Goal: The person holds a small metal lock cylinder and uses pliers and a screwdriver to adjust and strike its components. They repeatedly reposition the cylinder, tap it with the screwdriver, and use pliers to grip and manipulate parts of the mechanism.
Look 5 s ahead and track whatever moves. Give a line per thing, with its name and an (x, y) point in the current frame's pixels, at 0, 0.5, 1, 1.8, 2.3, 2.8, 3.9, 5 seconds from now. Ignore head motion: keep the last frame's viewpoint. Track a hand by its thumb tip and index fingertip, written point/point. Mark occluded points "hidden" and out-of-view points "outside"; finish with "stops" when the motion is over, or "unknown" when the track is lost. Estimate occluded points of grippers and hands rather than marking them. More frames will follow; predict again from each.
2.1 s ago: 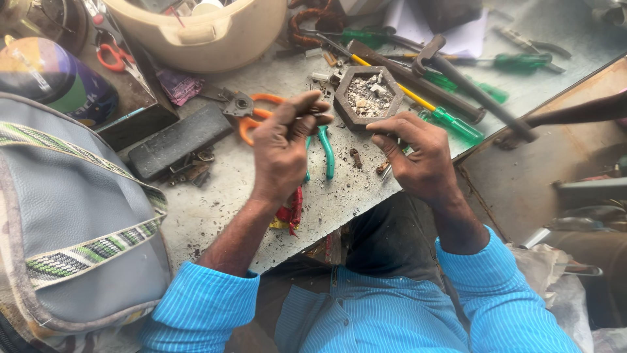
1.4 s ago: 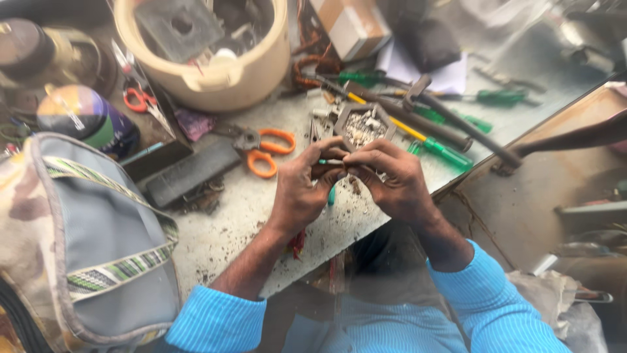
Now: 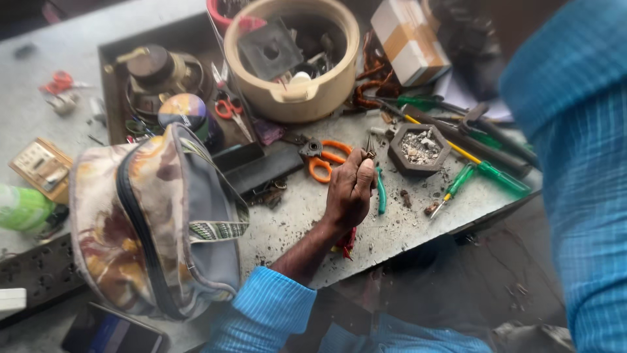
small metal lock cylinder: (369, 155) (360, 150) (399, 152) (402, 155) (402, 158) (405, 160) (381, 161) (404, 163)
left hand: (369, 160)/(368, 175) (369, 157)/(362, 173) (390, 162)/(396, 136) (401, 162)/(402, 140) (403, 165)/(402, 148) (403, 165)/(400, 161) (379, 167)/(372, 177) (399, 170)/(401, 155)

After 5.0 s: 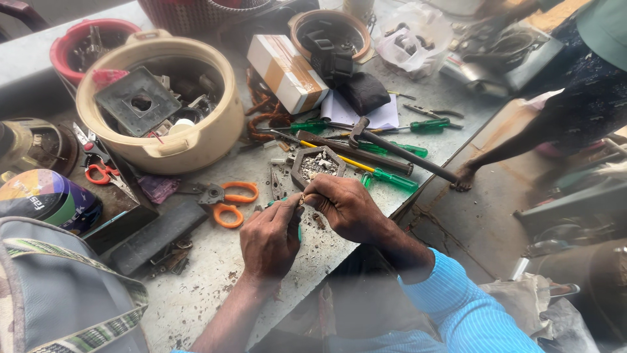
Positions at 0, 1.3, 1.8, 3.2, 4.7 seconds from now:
left hand: (300, 208)/(298, 193) (307, 207)/(304, 201) (298, 213)/(298, 207) (304, 206)/(305, 201) (303, 212)/(296, 202)
right hand: (304, 201)/(309, 198) (316, 201)/(314, 193) (313, 203)/(312, 193) (316, 199)/(310, 186) (305, 203)/(294, 189)

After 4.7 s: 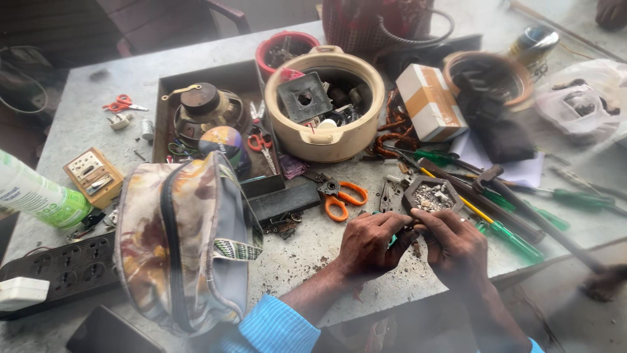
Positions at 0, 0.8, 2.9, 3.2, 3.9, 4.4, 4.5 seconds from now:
small metal lock cylinder: (412, 227) (402, 236) hidden hidden hidden (407, 212) (403, 210)
left hand: (414, 234)/(410, 223) (407, 239)/(408, 222) (389, 239)/(392, 229) (387, 228)/(388, 220) (395, 215)/(403, 193) (402, 212)/(405, 202) (401, 212)/(402, 202)
right hand: (417, 227)/(413, 210) (476, 292)/(494, 265) unknown

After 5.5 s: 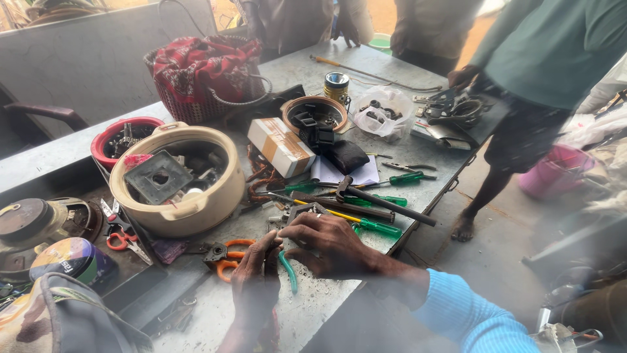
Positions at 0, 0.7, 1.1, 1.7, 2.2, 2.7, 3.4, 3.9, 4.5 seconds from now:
small metal lock cylinder: (277, 242) hidden hidden hidden (288, 254) stops
left hand: (278, 250)/(271, 233) (285, 257)/(282, 243) (280, 256)/(282, 245) (282, 262)/(284, 249) (284, 262)/(284, 247) (287, 258)/(287, 253) (288, 256)/(288, 253) (288, 257)/(288, 255) (288, 256)/(284, 262)
right hand: (286, 260)/(281, 235) (290, 256)/(289, 249) (291, 257)/(292, 245) (290, 253)/(292, 247) (291, 255)/(291, 246) (292, 252)/(293, 243) (288, 250)/(292, 243) (293, 247)/(290, 239) (293, 246)/(293, 241)

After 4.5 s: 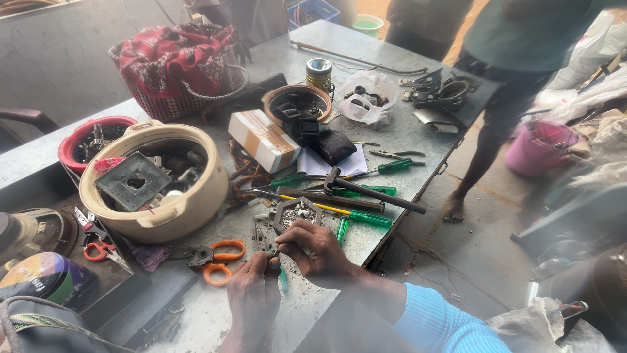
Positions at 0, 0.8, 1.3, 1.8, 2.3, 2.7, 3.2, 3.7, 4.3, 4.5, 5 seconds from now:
right hand: (280, 248)/(280, 242) (279, 252)/(282, 244) (281, 251)/(283, 246) (284, 247)/(286, 246) (280, 258)/(284, 253) (279, 259)/(282, 254) (281, 258)/(284, 253) (280, 261)/(282, 253) (285, 252)/(286, 241) (285, 251)/(285, 241) (333, 205)/(334, 197)

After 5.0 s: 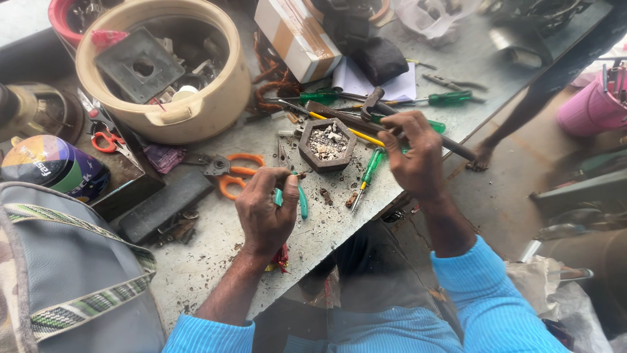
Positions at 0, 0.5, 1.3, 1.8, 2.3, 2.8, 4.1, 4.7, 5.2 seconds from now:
small metal lock cylinder: (297, 176) (289, 164) (360, 165) (384, 164) (388, 154) (378, 162) (357, 188) (347, 184) (340, 181)
red-handled pliers: (280, 254) (280, 254) (280, 254) (285, 214) (280, 219) (333, 232) (330, 239) (333, 251) (319, 227)
left hand: (295, 175)/(290, 176) (286, 166)/(285, 159) (313, 187)/(283, 189) (304, 225)/(283, 225) (307, 238)/(302, 227) (355, 254)/(351, 237) (357, 257)/(340, 260) (357, 275)/(355, 255) (350, 260)/(312, 231)
right hand: (379, 131)/(383, 122) (312, 181)/(314, 154) (365, 171)/(367, 159) (389, 170)/(390, 157) (388, 164)/(393, 150) (382, 172)/(392, 161) (360, 195)/(368, 187) (389, 238)/(344, 220) (339, 212)/(329, 197)

